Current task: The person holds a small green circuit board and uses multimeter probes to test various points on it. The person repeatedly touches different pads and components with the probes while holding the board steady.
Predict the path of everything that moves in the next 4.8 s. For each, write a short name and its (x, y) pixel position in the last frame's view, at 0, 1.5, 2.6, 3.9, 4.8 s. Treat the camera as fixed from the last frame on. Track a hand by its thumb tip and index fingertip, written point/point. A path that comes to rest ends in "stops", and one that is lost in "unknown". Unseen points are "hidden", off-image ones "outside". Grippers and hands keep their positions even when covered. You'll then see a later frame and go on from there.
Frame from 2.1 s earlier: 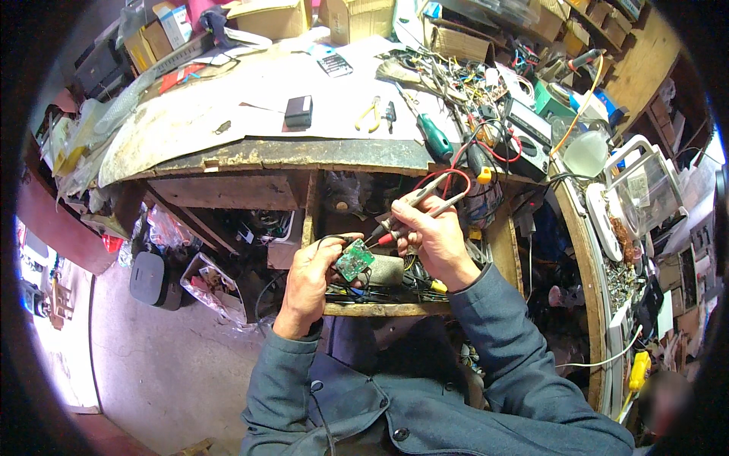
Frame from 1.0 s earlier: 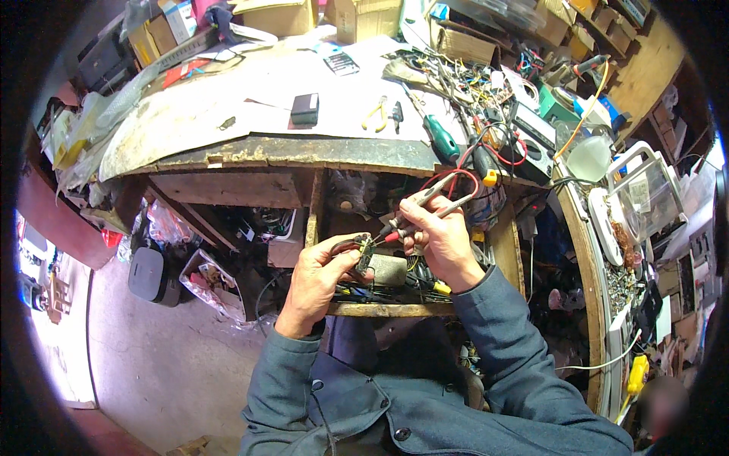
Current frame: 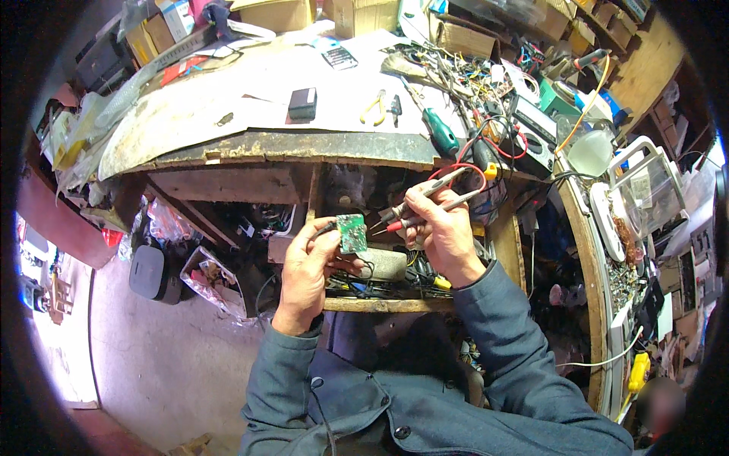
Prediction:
small green circuit board: (352, 234) (348, 233) (358, 244) (366, 249) (358, 239)
pair of red and black multimeter probes: (421, 207) (421, 208) (424, 206) (538, 133) (456, 180)
left hand: (333, 231)/(344, 220) (333, 234)/(335, 225) (345, 238)/(349, 232) (351, 245)/(351, 233) (346, 237)/(348, 228)
right hand: (413, 191)/(412, 199) (411, 194)/(407, 198) (409, 196)/(406, 205) (526, 138)/(531, 138) (455, 159)/(430, 183)

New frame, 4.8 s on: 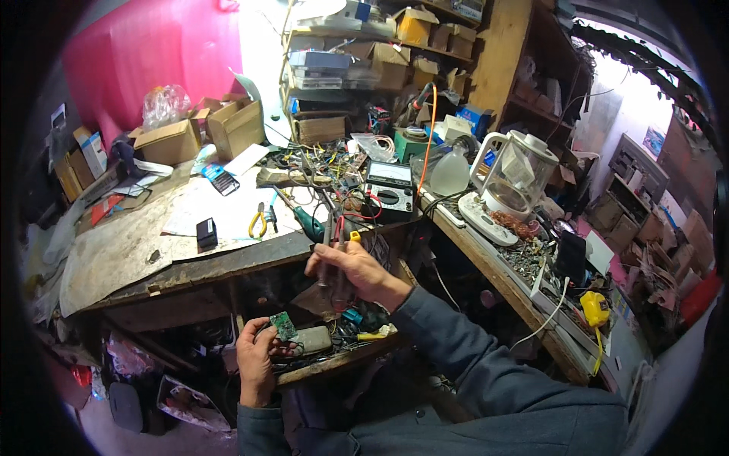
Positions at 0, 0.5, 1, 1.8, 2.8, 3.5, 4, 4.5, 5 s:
pair of red and black multimeter probes: (331, 256) (312, 272) (311, 276) (308, 280) (307, 283) (305, 281) (311, 276) (306, 285) (306, 286)
left hand: (273, 327)/(273, 320) (274, 327)/(278, 321) (274, 328)/(279, 321) (268, 327)/(280, 321) (271, 328)/(285, 323) (264, 328)/(276, 322) (276, 331)/(267, 319) (285, 335)/(269, 313) (287, 335)/(271, 314)
right hand: (323, 242)/(314, 266) (300, 274)/(295, 272) (296, 276)/(292, 281) (293, 284)/(289, 288) (293, 288)/(291, 293) (288, 286)/(285, 291) (294, 276)/(290, 281) (286, 294)/(284, 295) (286, 296)/(283, 298)

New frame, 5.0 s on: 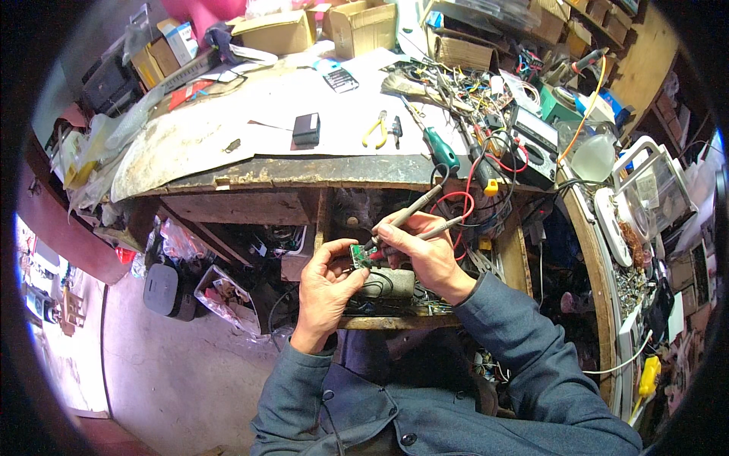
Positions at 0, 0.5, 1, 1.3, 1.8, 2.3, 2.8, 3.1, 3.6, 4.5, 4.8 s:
right hand: (384, 229)/(379, 229) (378, 231)/(373, 233) (380, 230)/(374, 230) (394, 217)/(390, 220) (397, 213)/(394, 216) (395, 215)/(392, 218) (396, 214)/(394, 217) (395, 215)/(394, 217) (390, 220)/(390, 227) (398, 213)/(396, 214) (399, 210)/(395, 216)

